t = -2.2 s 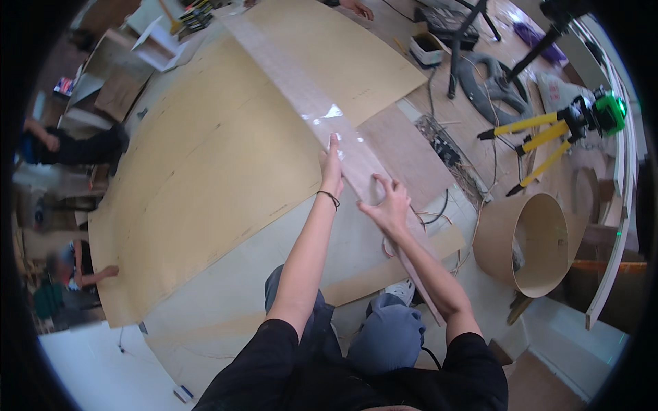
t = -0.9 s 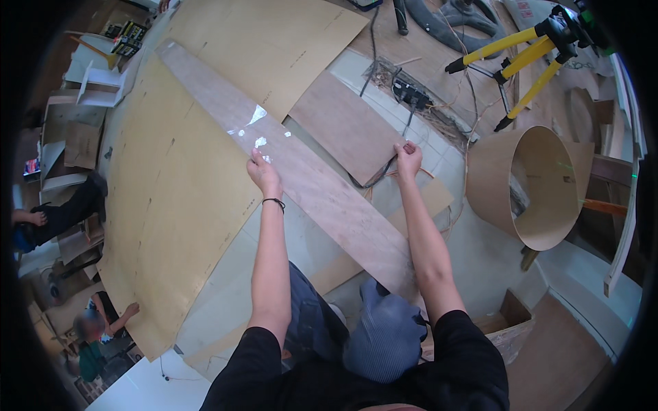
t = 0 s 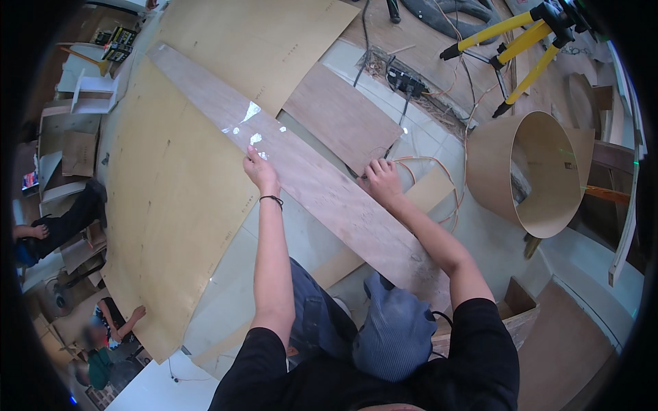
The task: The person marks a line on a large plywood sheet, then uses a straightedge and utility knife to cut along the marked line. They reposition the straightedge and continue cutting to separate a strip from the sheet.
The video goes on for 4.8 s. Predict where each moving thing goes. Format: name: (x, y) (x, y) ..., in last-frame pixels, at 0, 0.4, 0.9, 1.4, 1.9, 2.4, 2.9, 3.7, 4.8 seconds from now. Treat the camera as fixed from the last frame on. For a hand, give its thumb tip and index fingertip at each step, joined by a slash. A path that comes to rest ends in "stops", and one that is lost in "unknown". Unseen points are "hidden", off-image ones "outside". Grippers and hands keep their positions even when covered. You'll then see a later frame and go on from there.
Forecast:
long wooden straightedge plank with white patches: (262, 134) (262, 136) (262, 136) (261, 138) (263, 134) (263, 133) (271, 127) (272, 133) (299, 136)
black power cable: (387, 155) (396, 154) (403, 155) (406, 160) (434, 133) (473, 104) (448, 150) stops
small rectangular plywood board: (342, 117) (342, 117) (342, 117) (342, 117) (342, 117) (342, 117) (346, 101) (343, 107) (351, 104)
left hand: (248, 146)/(259, 154) (250, 147)/(260, 154) (250, 146)/(260, 154) (250, 146)/(258, 153) (256, 147)/(263, 150) (255, 145)/(266, 150) (264, 139)/(273, 148) (266, 142)/(273, 150) (329, 107)/(311, 125)
right hand: (363, 179)/(370, 170) (363, 177)/(375, 170) (368, 163)/(381, 160) (368, 165)/(381, 159) (410, 154)/(407, 145) (455, 110)/(457, 108) (382, 119)/(406, 102) (383, 132)/(398, 136) (337, 78)/(348, 63)

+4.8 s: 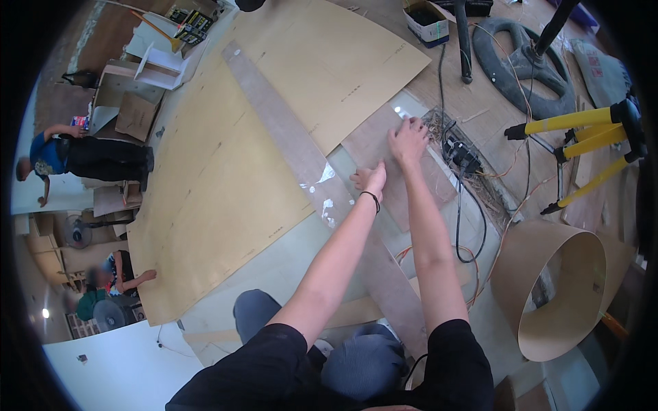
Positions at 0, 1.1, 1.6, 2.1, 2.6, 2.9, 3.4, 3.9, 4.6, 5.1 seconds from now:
long wooden straightedge plank with white patches: (332, 197) (332, 197) (332, 197) (332, 197) (332, 197) (341, 195) (330, 173) (309, 86) (308, 80) (311, 75)
small rectangular plywood board: (397, 170) (398, 161) (400, 163) (396, 161) (397, 158) (426, 147) stops
left hand: (379, 160)/(357, 172) (361, 157)/(368, 161) (365, 157)/(375, 157) (357, 160)/(365, 164) (352, 178)/(329, 178) (323, 193)/(324, 200) (319, 170)/(334, 179) (295, 162)/(287, 160) (385, 283)/(383, 254) (385, 282)/(381, 253)
right hand: (394, 131)/(409, 117) (398, 112)/(409, 117) (398, 112)/(410, 115) (389, 111)/(401, 115) (388, 109)/(400, 111) (383, 201)/(393, 183) (431, 277)/(441, 282) (395, 144)/(411, 145) (371, 162)/(386, 134) (374, 167)/(388, 140)

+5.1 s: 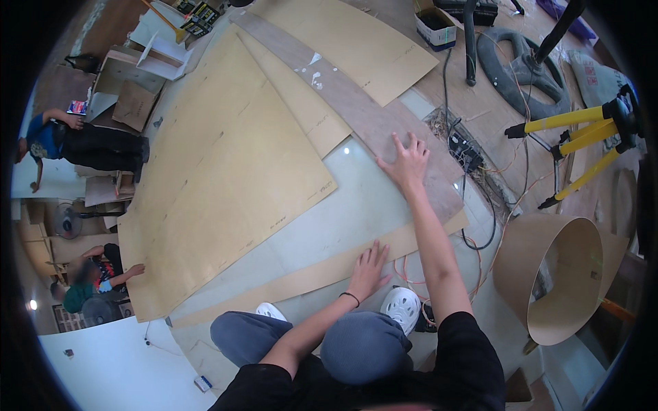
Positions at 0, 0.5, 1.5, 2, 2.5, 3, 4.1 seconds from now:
left hand: (388, 275)/(386, 245) (386, 270)/(386, 243) (193, 390)/(192, 372) (157, 395)/(156, 385) (196, 394)/(196, 387) (135, 292)/(141, 291) (123, 117)/(123, 126)
right hand: (381, 160)/(396, 135) (376, 152)/(393, 124) outside/(345, 390) outside (317, 379)/(334, 293) (372, 112)/(401, 106) outside

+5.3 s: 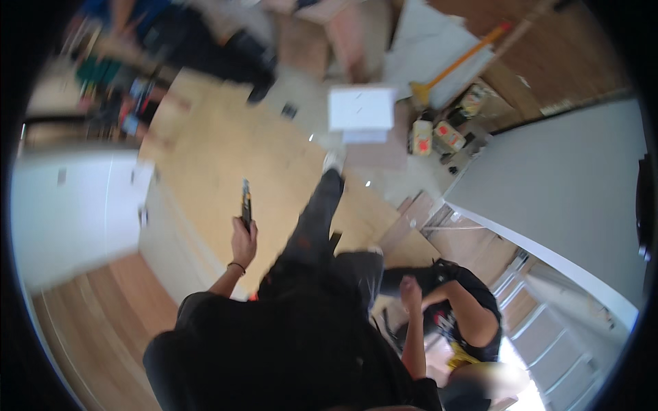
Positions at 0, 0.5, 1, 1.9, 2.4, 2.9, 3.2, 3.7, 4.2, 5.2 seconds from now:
long wooden straightedge plank with white patches: (399, 232) (399, 232) (399, 232) (399, 232) (399, 232) (399, 232) (399, 232) (399, 232) (399, 232) (317, 294)
yellow and black utility knife: (247, 206) (254, 330) (253, 363) (222, 371) (227, 382) (251, 383) (268, 372) (321, 334) (311, 330) (309, 332)
left hand: (253, 215)/(243, 215) (266, 340)/(264, 341) (260, 365)/(265, 368) (217, 370)/(223, 367) (219, 378)/(222, 375) (229, 370)/(231, 364) (229, 362)/(225, 358) (296, 316)/(295, 310) (291, 307)/(289, 300) (320, 292)/(314, 282)
right hand: (403, 284)/(405, 280) (437, 288)/(435, 283) (172, 259)/(168, 250) (186, 310)/(188, 307) (220, 384)/(227, 381) (248, 383)/(253, 383) (264, 371)/(270, 373) (317, 334)/(320, 335) (306, 329)/(308, 331) (306, 331)/(309, 330)

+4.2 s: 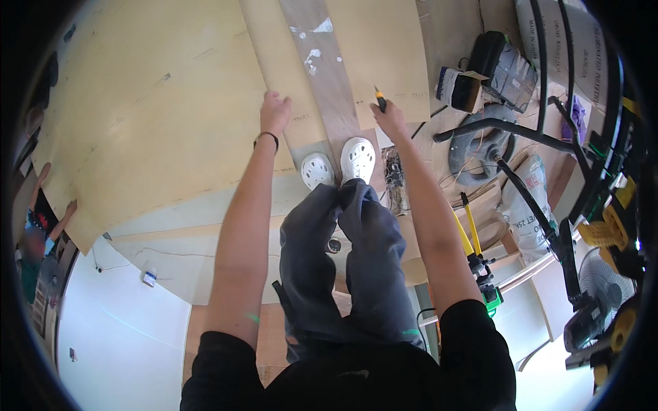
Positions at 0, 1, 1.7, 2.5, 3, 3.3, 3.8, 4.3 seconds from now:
yellow and black utility knife: (380, 100) (384, 111) (339, 76) (354, 105) (364, 140) (362, 135) (361, 133) (378, 127)
left hand: (290, 97)/(276, 95) (305, 35)/(281, 38) (304, 54)/(283, 45) (300, 50)/(277, 38) (309, 65)/(286, 65) (319, 71)/(293, 71) (321, 71)/(294, 70) (327, 73)/(299, 64)
right hand: (369, 107)/(380, 111) (377, 114)/(379, 109) (340, 84)/(338, 66) (351, 107)/(352, 104) (359, 148)/(362, 138) (357, 143)/(361, 134) (357, 142)/(361, 134) (373, 130)/(376, 123)

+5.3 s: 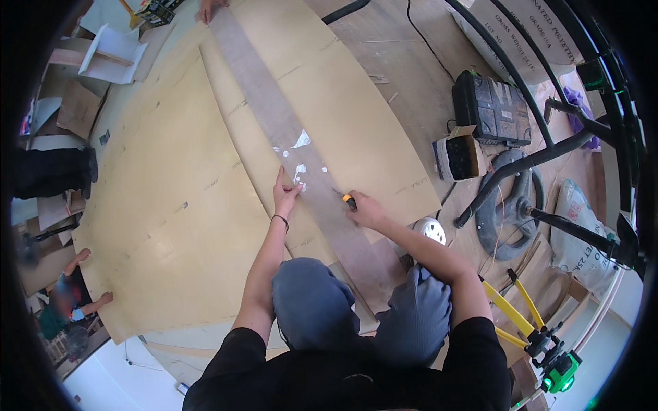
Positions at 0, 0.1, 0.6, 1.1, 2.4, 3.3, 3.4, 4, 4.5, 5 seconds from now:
left hand: (302, 188)/(281, 169) (300, 189)/(281, 170) (299, 188)/(281, 171) (300, 188)/(282, 170) (299, 188)/(282, 170) (299, 187)/(279, 169) (298, 187)/(278, 169) (302, 196)/(286, 185) stops

